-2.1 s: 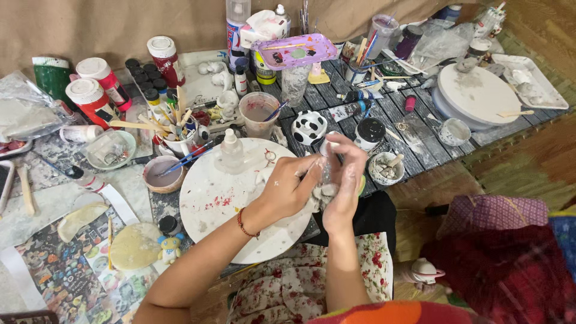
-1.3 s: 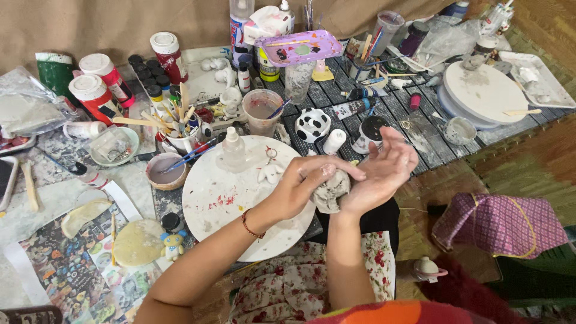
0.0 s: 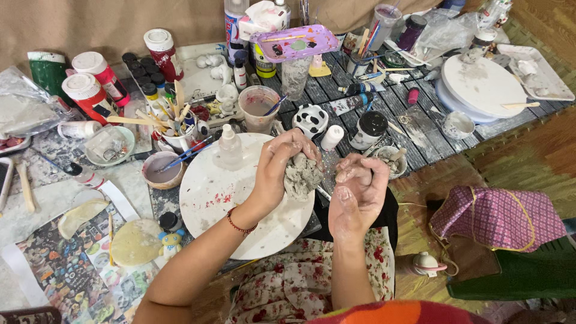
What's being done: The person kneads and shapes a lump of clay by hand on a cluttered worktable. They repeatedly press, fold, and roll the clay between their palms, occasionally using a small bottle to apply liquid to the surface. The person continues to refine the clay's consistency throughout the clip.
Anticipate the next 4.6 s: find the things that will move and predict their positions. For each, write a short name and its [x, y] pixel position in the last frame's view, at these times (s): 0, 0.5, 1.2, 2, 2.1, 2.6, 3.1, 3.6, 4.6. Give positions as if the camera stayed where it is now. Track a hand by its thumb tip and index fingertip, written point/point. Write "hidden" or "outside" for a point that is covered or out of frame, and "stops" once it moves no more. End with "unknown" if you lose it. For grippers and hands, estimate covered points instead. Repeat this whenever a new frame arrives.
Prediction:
large gray clay lump: [301, 176] [300, 174] [298, 173] [295, 168] [292, 168] [296, 171] [314, 171] [313, 176] [312, 189]
left hand: [297, 144]/[306, 158] [294, 143]/[304, 156] [292, 142]/[302, 154] [290, 143]/[296, 152] [294, 151]/[297, 156] [309, 159]/[303, 167] [316, 162]/[315, 152] [317, 170]/[315, 159] [273, 145]/[275, 90]
right hand: [340, 188]/[367, 160] [333, 184]/[360, 169] [326, 182]/[353, 174] [319, 174]/[348, 179] [314, 178]/[340, 177] [334, 207]/[339, 157] [329, 164]/[320, 154] [327, 170]/[320, 171] [298, 198]/[298, 153]

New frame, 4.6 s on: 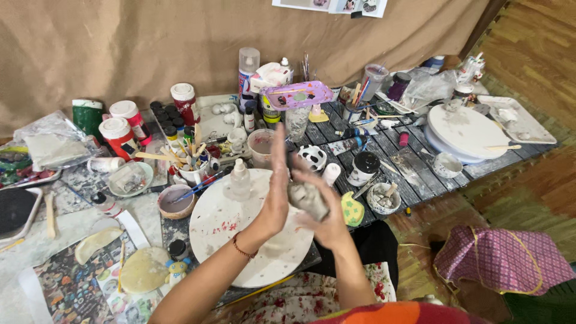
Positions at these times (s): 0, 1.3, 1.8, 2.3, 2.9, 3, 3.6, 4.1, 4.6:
large gray clay lump: [308, 199] [340, 198] [311, 216] [331, 205] [320, 194] [318, 196] [293, 179] [276, 173] [227, 193]
small gray clay piece: hidden hidden hidden hidden hidden hidden [330, 197] [316, 192] [305, 183]
left hand: [280, 166]/[282, 130] [315, 174]/[334, 175] [312, 180]/[309, 194] [322, 184]/[336, 183] [312, 177]/[314, 180] [312, 177]/[313, 180] [293, 157]/[295, 169] [279, 152]/[277, 159] [249, 184]/[230, 182]
right hand: [297, 204]/[297, 173] [353, 209]/[340, 193] [292, 223]/[329, 184] [339, 199]/[341, 198] [318, 195]/[322, 188] [321, 197]/[318, 190] [344, 185]/[328, 203] [329, 178]/[310, 190] [307, 183]/[307, 173]

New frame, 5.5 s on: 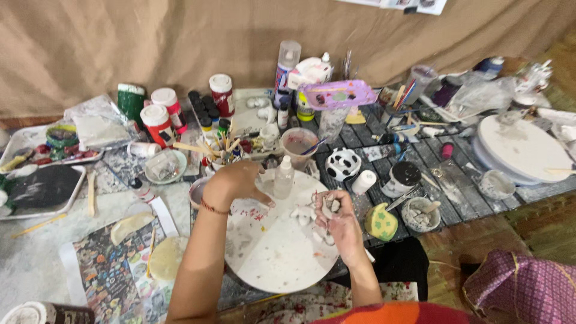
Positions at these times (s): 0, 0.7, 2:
small gray clay piece: [329, 207] [361, 213] [325, 201]
left hand: [268, 206]/[258, 175] [368, 205]/[371, 194] [312, 160]/[339, 152]
right hand: [330, 213]/[328, 198] [364, 213]/[356, 207] [322, 213]/[331, 199]

